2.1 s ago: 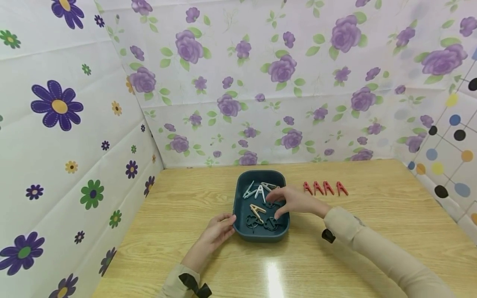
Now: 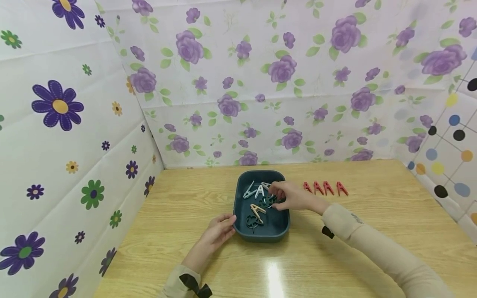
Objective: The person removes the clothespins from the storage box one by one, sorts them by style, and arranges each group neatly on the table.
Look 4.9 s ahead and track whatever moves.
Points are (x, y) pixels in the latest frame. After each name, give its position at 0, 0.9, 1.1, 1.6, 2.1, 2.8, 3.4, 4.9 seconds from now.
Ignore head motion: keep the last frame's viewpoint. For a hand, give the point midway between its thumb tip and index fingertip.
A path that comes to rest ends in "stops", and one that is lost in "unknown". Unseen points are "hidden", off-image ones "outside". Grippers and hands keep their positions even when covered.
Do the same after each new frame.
dark green plant clip: (271, 201) (294, 192) (298, 192) (312, 200) (312, 206) stops
right hand: (267, 199) (294, 192) (298, 193) (308, 200) (308, 210) (309, 200) (294, 186) (252, 222)

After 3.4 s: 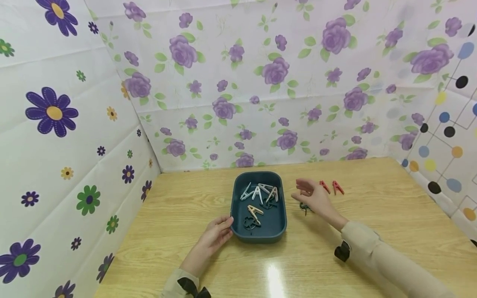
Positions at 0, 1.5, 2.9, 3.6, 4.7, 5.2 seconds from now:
dark green plant clip: (250, 223) (250, 224) (252, 212) (265, 197) (303, 193) (317, 199)
right hand: (290, 186) (249, 222) (244, 210) (259, 197) (295, 193) (310, 198)

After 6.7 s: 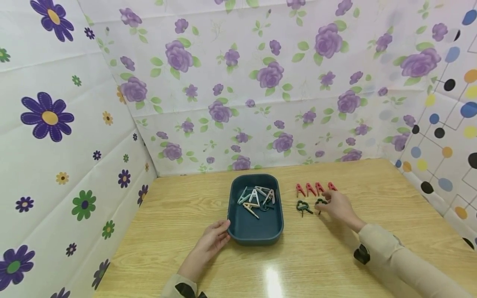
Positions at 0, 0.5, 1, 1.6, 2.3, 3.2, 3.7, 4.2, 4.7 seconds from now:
dark green plant clip: (266, 207) (266, 207) (266, 207) (266, 207) (264, 204) (263, 204) (261, 206) (258, 206) (258, 201)
right hand: (313, 199) (299, 187) (275, 186) (259, 198) (257, 205) (259, 205) (258, 208) (254, 208) (252, 200)

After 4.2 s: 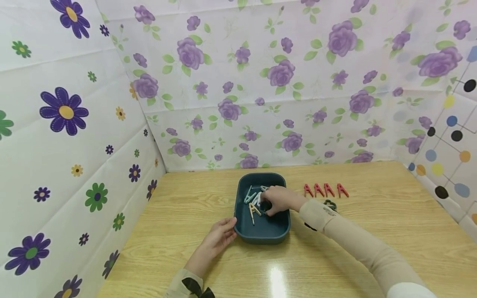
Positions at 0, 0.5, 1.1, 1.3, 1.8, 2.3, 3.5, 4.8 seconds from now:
dark green plant clip: (265, 205) (266, 200) (273, 192) (276, 189) (287, 188) (302, 191) (334, 195) (348, 204)
right hand: (261, 206) (259, 199) (267, 193) (271, 190) (282, 189) (296, 191) (330, 198) (341, 203)

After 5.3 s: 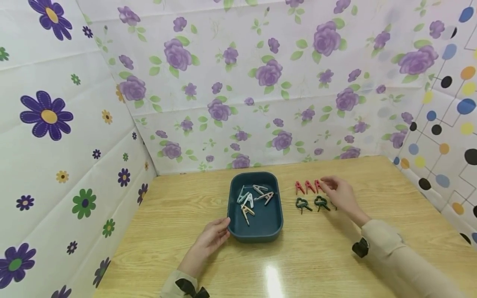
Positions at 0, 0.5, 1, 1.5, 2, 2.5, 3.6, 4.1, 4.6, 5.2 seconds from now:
pale yellow clothespin: (247, 213) (247, 213) (247, 213) (247, 213) (246, 211) (243, 212) (252, 197) (275, 197) (292, 204) (307, 215)
right hand: (315, 180) (287, 181) (259, 192) (244, 209) (245, 217) (245, 216) (254, 199) (275, 202) (291, 209) (306, 220)

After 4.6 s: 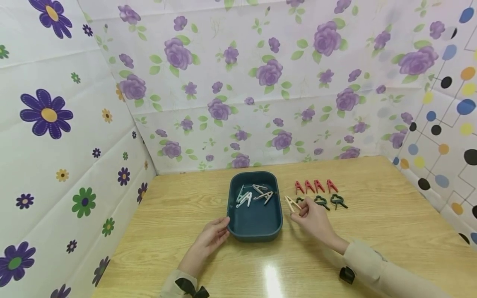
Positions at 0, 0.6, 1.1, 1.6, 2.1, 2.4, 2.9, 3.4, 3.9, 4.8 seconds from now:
pale yellow clothespin: (292, 204) (306, 215) (308, 221) (307, 227) (306, 231) (306, 231) (306, 231) (306, 231) hidden hidden
right hand: (291, 209) (306, 220) (307, 229) (305, 219) (293, 208) (291, 205) (283, 200) (267, 188) (257, 183) (252, 186)

